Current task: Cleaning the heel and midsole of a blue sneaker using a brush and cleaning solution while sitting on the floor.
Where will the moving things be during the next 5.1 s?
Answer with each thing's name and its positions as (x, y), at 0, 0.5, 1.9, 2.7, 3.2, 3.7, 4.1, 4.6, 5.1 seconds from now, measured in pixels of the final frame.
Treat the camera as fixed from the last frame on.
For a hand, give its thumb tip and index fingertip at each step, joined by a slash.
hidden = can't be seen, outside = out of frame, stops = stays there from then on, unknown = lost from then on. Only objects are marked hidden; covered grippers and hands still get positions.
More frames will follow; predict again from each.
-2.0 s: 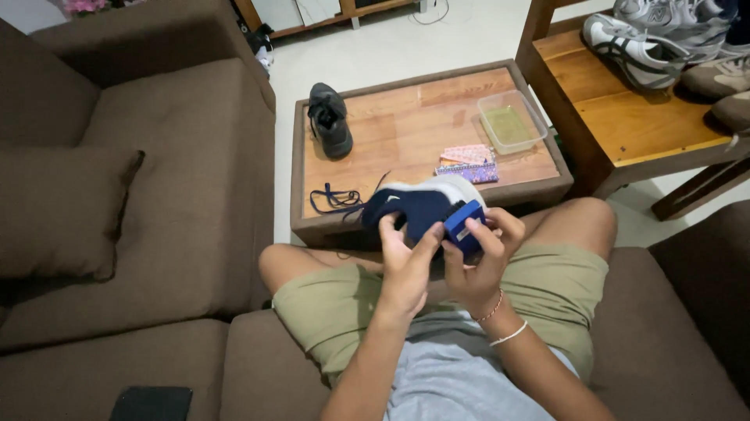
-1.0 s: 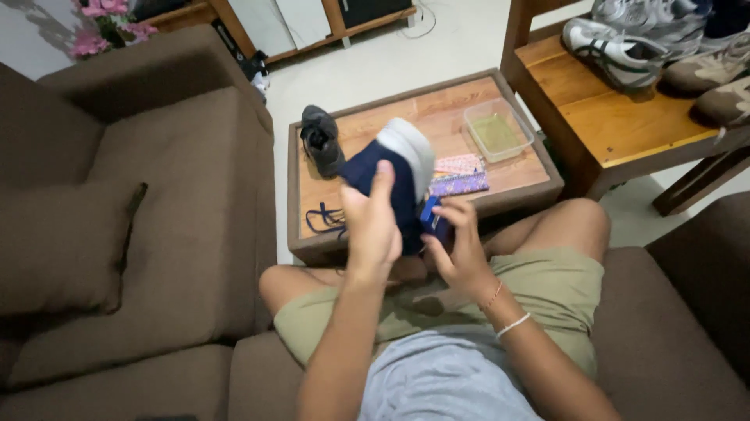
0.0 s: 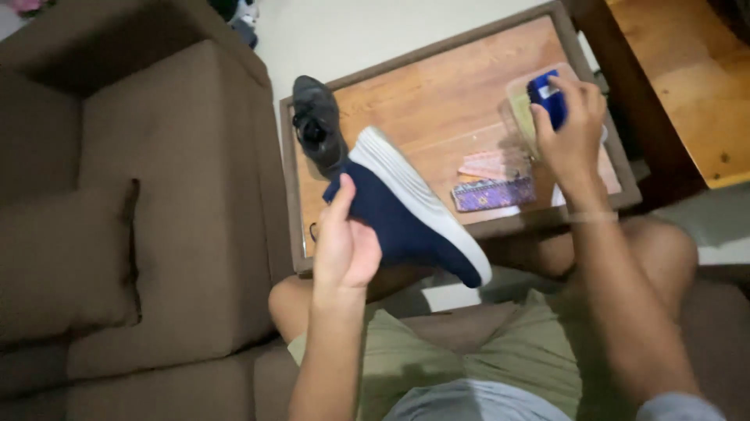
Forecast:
navy sneaker with white sole: (404, 215) (374, 205) (370, 203) (389, 213) (350, 210) (359, 234) (383, 231) (376, 236) (359, 229)
blue scrub brush: (547, 98) (424, 222) (453, 235) (425, 238) (487, 174) (525, 99) (441, 188) (395, 222) (455, 180)
left hand: (343, 181)/(366, 169) (327, 170)/(343, 170) (303, 189)/(326, 173) (296, 224)/(325, 202) (282, 226)/(306, 193) (295, 213)/(323, 186) (265, 283)/(289, 256) (268, 292)/(296, 267) (295, 248)/(331, 228)
right hand: (538, 111)/(550, 81) (411, 236)/(413, 204) (433, 247)/(441, 222) (409, 256)/(421, 229) (471, 180)/(487, 161) (512, 112)/(526, 88) (426, 204)/(436, 178) (381, 235)/(382, 204) (445, 183)/(452, 159)

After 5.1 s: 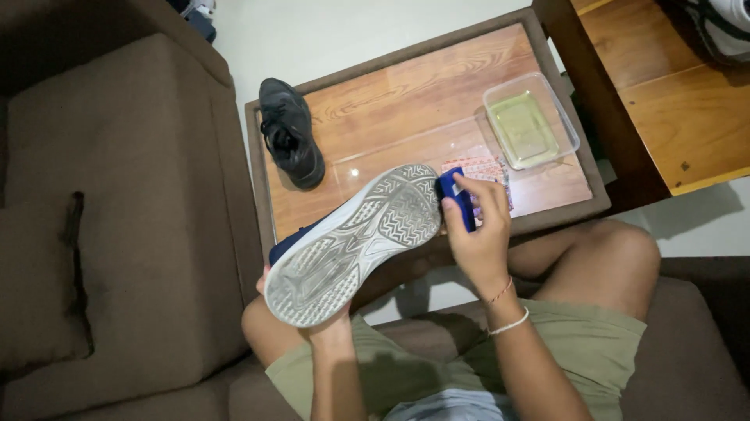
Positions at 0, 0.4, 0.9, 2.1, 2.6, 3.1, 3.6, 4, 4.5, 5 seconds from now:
navy sneaker with white sole: (352, 243) (377, 249) (409, 252) (398, 235) (399, 226) (396, 227) (393, 228) (400, 224) (409, 220) (420, 219)
blue scrub brush: (456, 198) (486, 200) (504, 183) (539, 120) (498, 169) (492, 185) (476, 195) (451, 235) (412, 298) (455, 246)
left hand: (284, 267)/(322, 242) (302, 261)/(343, 242) (342, 277)/(375, 272) (355, 292)/(326, 277) (355, 281)/(330, 266) (361, 270)/(330, 269) (356, 269)/(327, 267) (364, 269)/(335, 269) (372, 263)/(342, 265) (381, 263)/(361, 266)
right hand: (445, 200)/(453, 175) (509, 189)/(489, 173) (516, 177)/(513, 156) (534, 126)/(538, 97) (487, 186)/(483, 147) (474, 203)/(467, 178) (460, 209)/(451, 184) (432, 252)/(427, 231) (404, 315)/(384, 306) (445, 262)/(432, 245)

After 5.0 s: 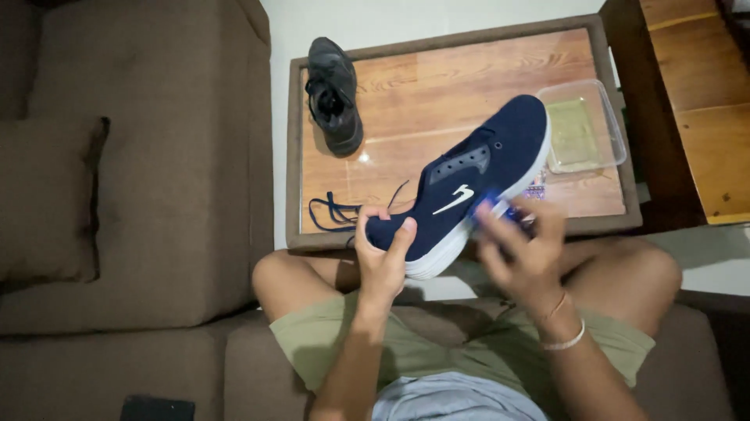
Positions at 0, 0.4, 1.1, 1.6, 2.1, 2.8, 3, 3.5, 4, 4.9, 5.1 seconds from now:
navy sneaker with white sole: (466, 185) (457, 192) (465, 198) (473, 190) (463, 198) (467, 212) (467, 208) (471, 209) (459, 200) (466, 184) (458, 192)
blue scrub brush: (499, 214) (499, 209) (483, 220) (598, 111) (518, 207) (538, 187) (516, 220) (576, 147) (543, 170) (462, 219) (503, 181)
left hand: (420, 221)/(397, 223) (414, 226)/(389, 235) (422, 236)/(397, 244) (440, 256)/(416, 264) (447, 261)/(424, 277) (445, 275)/(423, 295) (441, 275)/(416, 298) (433, 281)/(407, 298) (412, 259)/(382, 266) (424, 253)/(392, 258) (427, 260)/(395, 263)
right hand: (483, 230)/(478, 209) (481, 225)/(479, 202) (470, 235)/(465, 214) (590, 120)/(601, 89) (510, 235)/(508, 205) (532, 208)/(520, 174) (505, 247)/(494, 219) (558, 158)/(570, 126) (526, 188)/(541, 156) (447, 243)/(446, 215) (482, 196)/(486, 163)

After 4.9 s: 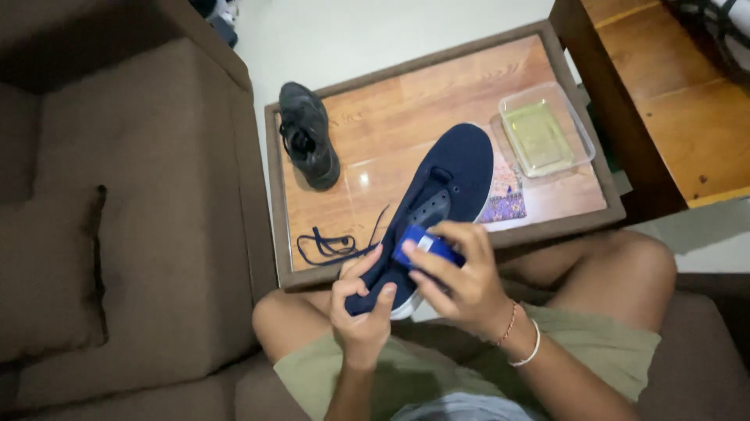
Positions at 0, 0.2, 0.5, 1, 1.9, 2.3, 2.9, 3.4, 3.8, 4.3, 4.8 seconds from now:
navy sneaker with white sole: (428, 213) (422, 222) (424, 218) (417, 222) (422, 200) (408, 191) (426, 180) (438, 199) (433, 213) (434, 231) (429, 229)
blue scrub brush: (427, 249) (460, 207) (434, 248) (465, 228) (463, 228) (514, 187) (543, 117) (488, 195) (512, 159) (460, 186) (438, 195)
left hand: (396, 285)/(365, 294) (401, 292)/(369, 299) (394, 289)/(362, 294) (386, 286)/(358, 292) (391, 261)/(371, 268) (385, 249)/(366, 257) (411, 247)/(385, 261) (409, 256)/(384, 266) (394, 282)/(365, 296) (426, 294)/(398, 311) (433, 293)/(410, 313)
right hand: (417, 273)/(408, 248) (445, 222)/(442, 193) (426, 271)/(419, 248) (452, 244)/(453, 215) (450, 243)/(453, 215) (512, 202)/(505, 177) (540, 127)/(545, 104) (485, 215)/(478, 188) (499, 175)/(499, 143) (464, 214)/(438, 190) (447, 216)/(420, 202)

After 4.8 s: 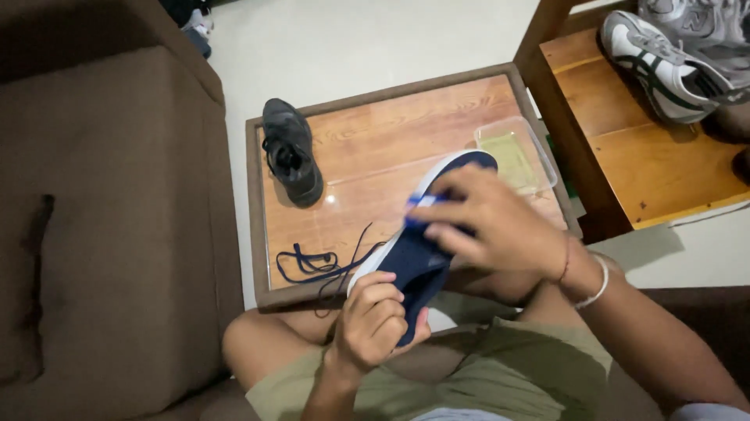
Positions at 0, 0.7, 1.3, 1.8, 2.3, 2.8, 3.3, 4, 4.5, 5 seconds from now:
navy sneaker with white sole: (420, 243) (449, 235) (421, 211) (414, 207) (408, 207) (402, 220) (400, 228) (402, 220) (399, 214) (387, 218)
blue scrub brush: (429, 210) (521, 165) (463, 207) (438, 239) (426, 243) (451, 213) (452, 180) (436, 225) (409, 278) (441, 230)
left hand: (423, 305)/(403, 325) (416, 311)/(390, 329) (385, 281)/(362, 301) (371, 272)/(350, 287) (364, 270)/(343, 286) (358, 284)/(337, 298) (352, 292)/(330, 307) (370, 265)/(347, 300) (355, 270)/(336, 299) (325, 274)/(306, 300)
right hand: (438, 230)/(412, 217) (510, 177)/(508, 147) (454, 230)/(448, 203) (430, 262)/(423, 240) (416, 263)/(414, 242) (439, 231)/(438, 204) (446, 202)/(432, 178) (422, 238)/(422, 215) (395, 298)/(388, 280) (425, 247)/(428, 226)

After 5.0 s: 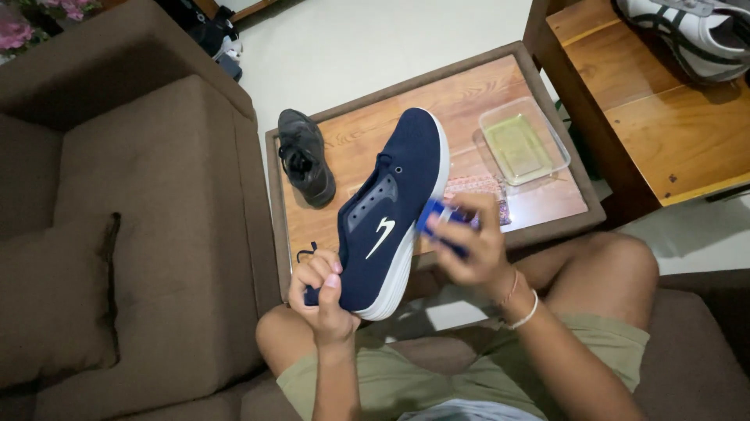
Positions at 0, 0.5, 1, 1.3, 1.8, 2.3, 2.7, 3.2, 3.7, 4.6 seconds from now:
navy sneaker with white sole: (390, 215) (382, 222) (386, 230) (395, 236) (377, 237) (391, 258) (397, 245) (389, 223) (392, 221) (397, 222)
blue scrub brush: (444, 223) (455, 183) (463, 135) (475, 136) (535, 127) (531, 126) (495, 165) (466, 187) (434, 206) (426, 220)
left hand: (333, 272)/(319, 296) (326, 287)/(312, 299) (319, 292)/(305, 302) (324, 295)/(310, 305) (310, 295)/(296, 302) (313, 301)/(299, 305) (323, 291)/(310, 295) (332, 277)/(316, 294) (356, 271)/(336, 294) (357, 272)/(349, 298)
right hand: (430, 241)/(429, 221) (447, 200)/(438, 176) (464, 144)/(452, 116) (475, 147)/(463, 118) (530, 135)/(533, 109) (527, 135)/(530, 113) (491, 182)/(487, 153) (455, 197)/(453, 171) (421, 218)/(417, 191) (416, 234)/(416, 215)

